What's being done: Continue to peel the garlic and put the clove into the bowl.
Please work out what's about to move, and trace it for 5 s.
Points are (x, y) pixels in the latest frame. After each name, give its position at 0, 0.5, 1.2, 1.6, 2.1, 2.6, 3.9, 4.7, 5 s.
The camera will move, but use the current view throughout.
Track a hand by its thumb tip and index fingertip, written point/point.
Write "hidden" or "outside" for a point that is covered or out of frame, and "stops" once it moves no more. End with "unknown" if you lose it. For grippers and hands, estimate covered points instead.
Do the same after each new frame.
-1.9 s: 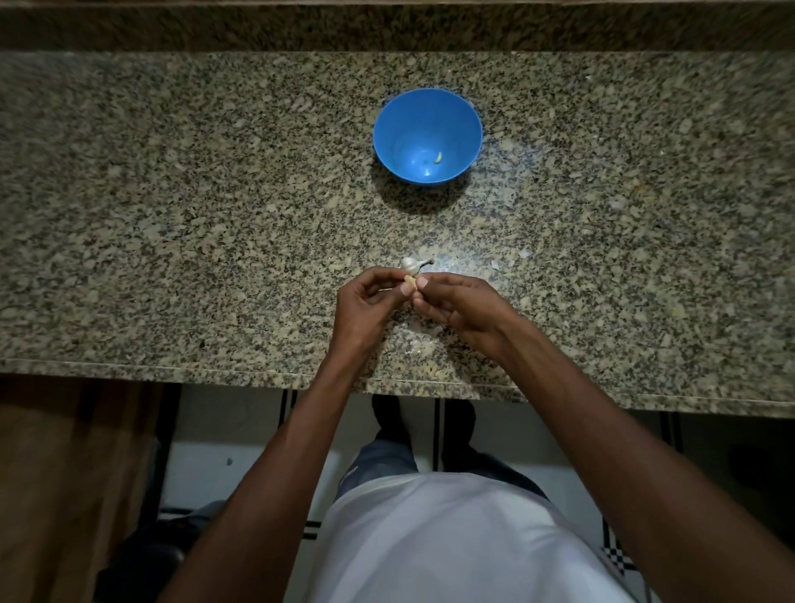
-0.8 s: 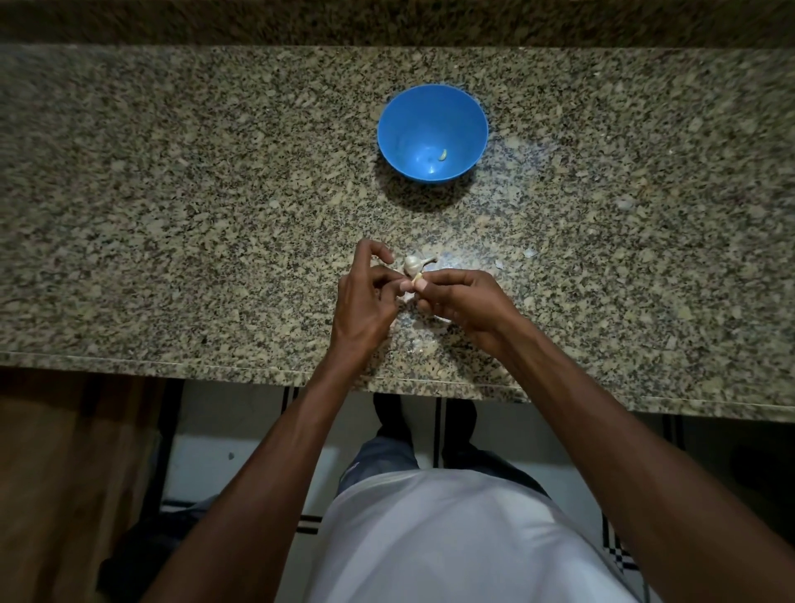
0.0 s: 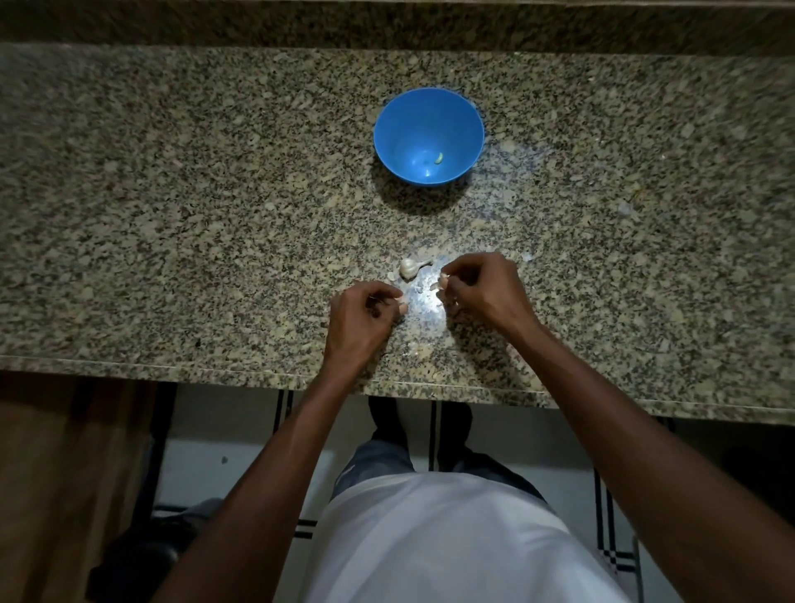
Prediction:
white garlic bulb with stem: (409, 269) (409, 269) (409, 269) (385, 236) stops
garlic clove: (443, 281) (406, 265) stops
left hand: (403, 304)/(399, 296) (380, 291)/(389, 273) (423, 283)/(406, 261) (399, 244)/(381, 224) (413, 293)/(421, 283) (436, 278)/(442, 273) (387, 289)/(397, 266) (389, 342)/(396, 305) (352, 304)/(359, 270)
right hand: (448, 276)/(448, 269) (501, 237)/(490, 234) (480, 287)/(473, 290) (434, 261)/(428, 258) (498, 276)/(477, 271) (624, 208)/(619, 209) (492, 280)/(480, 264) (454, 351)/(446, 327) (478, 301)/(470, 278)

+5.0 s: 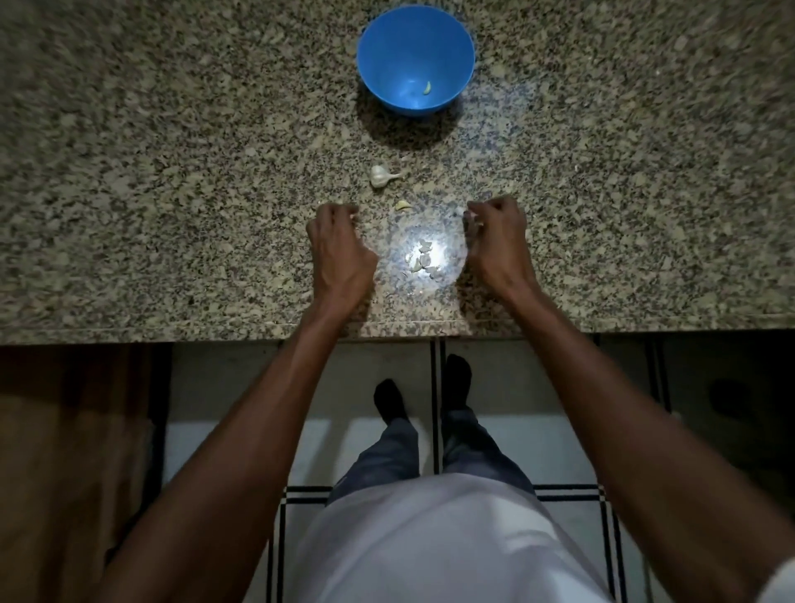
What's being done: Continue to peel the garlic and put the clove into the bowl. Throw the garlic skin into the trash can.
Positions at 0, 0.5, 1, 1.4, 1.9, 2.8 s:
bunch of garlic skin scraps: (424, 260) (424, 260) (424, 260) (420, 260) (419, 263) (257, 270)
left hand: (351, 245)/(355, 209) (360, 269)/(376, 225) (412, 290)/(406, 243) (408, 262)/(412, 264) (398, 276)/(405, 273) (205, 296)/(221, 292)
right hand: (481, 231)/(471, 209) (472, 263)/(455, 252) (440, 282)/(440, 271) (427, 265)/(423, 269) (425, 276)/(424, 282) (220, 298)/(212, 304)

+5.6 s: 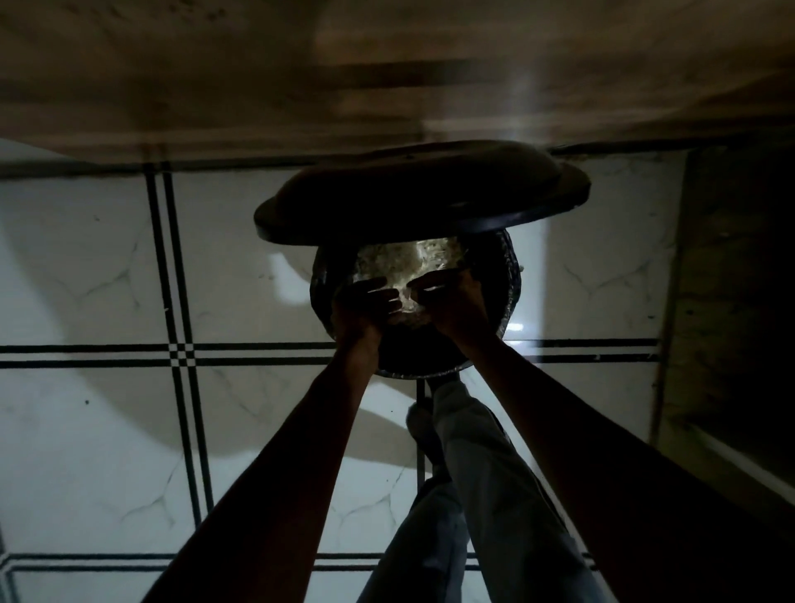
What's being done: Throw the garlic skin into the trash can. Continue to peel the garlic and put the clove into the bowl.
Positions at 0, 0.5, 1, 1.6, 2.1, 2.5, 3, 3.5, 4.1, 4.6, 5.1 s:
left hand: (347, 286)/(385, 292) (385, 296)/(399, 292) (407, 289)/(421, 273) unknown
right hand: (433, 299)/(429, 296) (430, 280)/(423, 267) (440, 286)/(452, 259) unknown

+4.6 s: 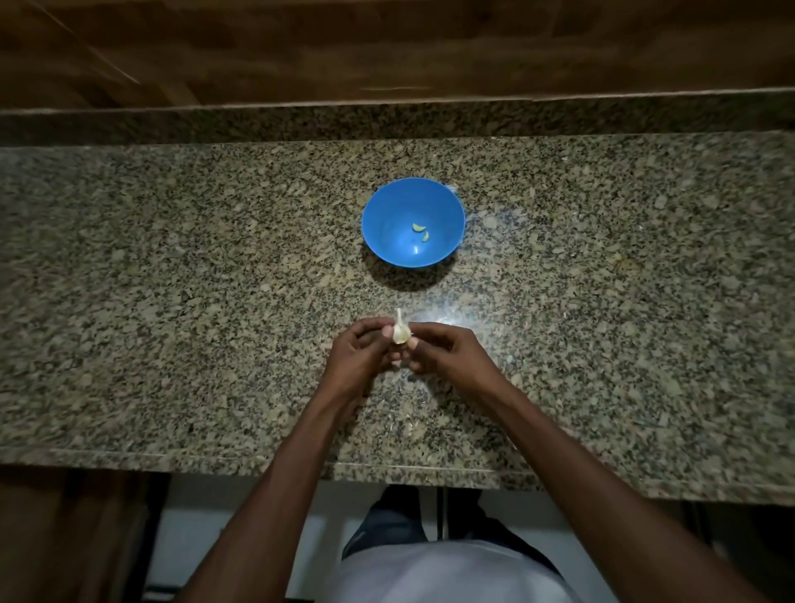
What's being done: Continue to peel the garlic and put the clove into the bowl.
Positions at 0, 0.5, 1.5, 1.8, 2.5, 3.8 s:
white garlic bulb with stem: (401, 332) (398, 334) (397, 330) (400, 341) (393, 345) (387, 344)
left hand: (391, 332)/(394, 327) (391, 336)/(388, 329) (394, 331)/(389, 325) (398, 343)/(394, 333) (395, 345)/(390, 337) (389, 349)/(377, 339)
right hand: (410, 343)/(403, 330) (409, 342)/(410, 337) (395, 337)/(397, 335) (397, 350)/(399, 348) (390, 352)/(392, 350) (384, 356)/(386, 342)

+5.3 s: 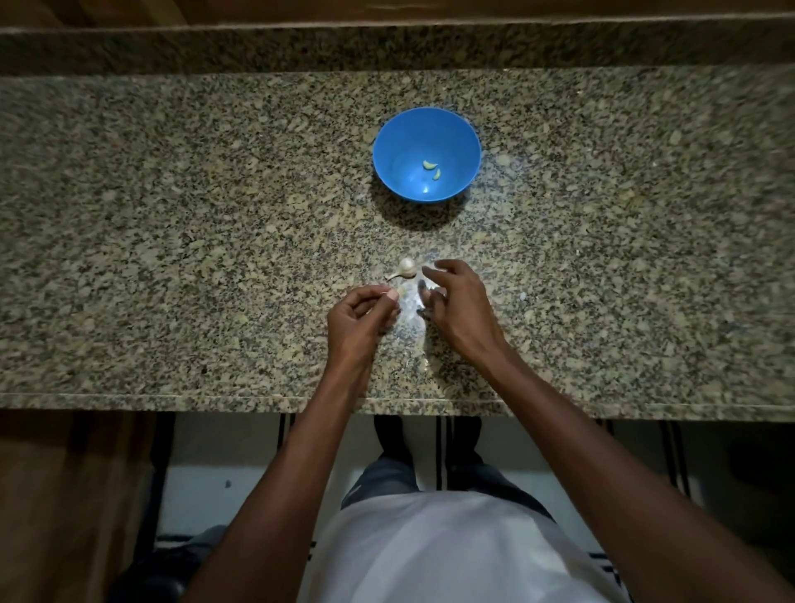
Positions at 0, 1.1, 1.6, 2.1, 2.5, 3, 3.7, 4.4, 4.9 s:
garlic clove: hidden hidden hidden (436, 285) (425, 288) stops
left hand: (394, 297)/(389, 295) (410, 302)/(403, 286) (412, 303)/(398, 284) (423, 285)/(426, 286) (423, 285)/(422, 285) (425, 300)/(423, 289) (423, 288)/(406, 276) (413, 286)/(406, 274) (426, 295)/(420, 289)
right hand: (429, 288)/(425, 271) (443, 291)/(444, 295) (450, 304)/(448, 305) (442, 286)/(439, 278) (427, 292)/(429, 284) (425, 296)/(425, 288) (428, 293)/(420, 293) (427, 286)/(423, 286) (428, 283)/(425, 285)

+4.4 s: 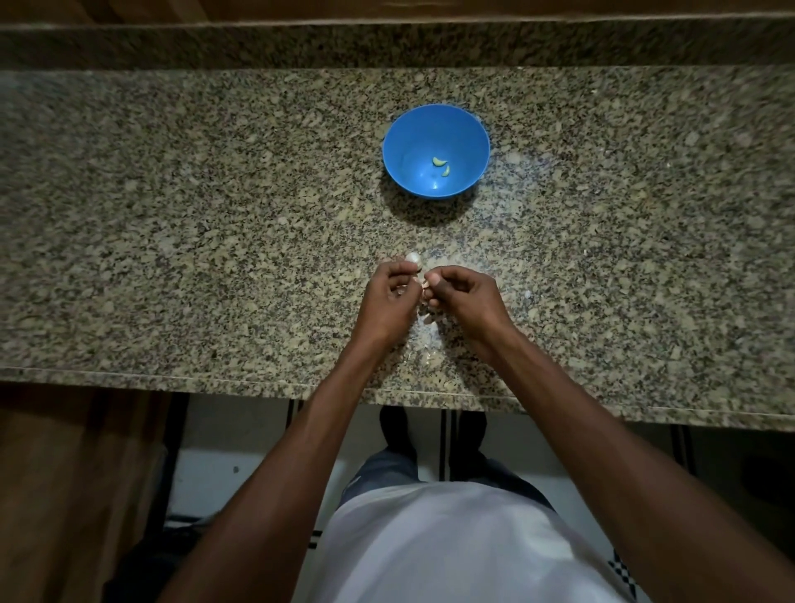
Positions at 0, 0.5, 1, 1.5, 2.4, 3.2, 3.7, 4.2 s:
garlic clove: (424, 282) (426, 285) (426, 285) (424, 279) (425, 284) (427, 282) (433, 274) (475, 242)
left hand: (418, 279)/(412, 268) (429, 289)/(424, 283) (425, 293)/(421, 283) (420, 288)/(415, 282) (423, 282)/(414, 274) (426, 282)/(417, 278) (412, 277)/(409, 282) (425, 292)/(420, 285)
right hand: (431, 280)/(427, 280) (433, 277)/(430, 280) (431, 288)/(424, 283) (429, 281)/(422, 273) (429, 289)/(427, 274) (432, 285)/(426, 276) (438, 281)/(432, 273) (486, 242)/(473, 235)

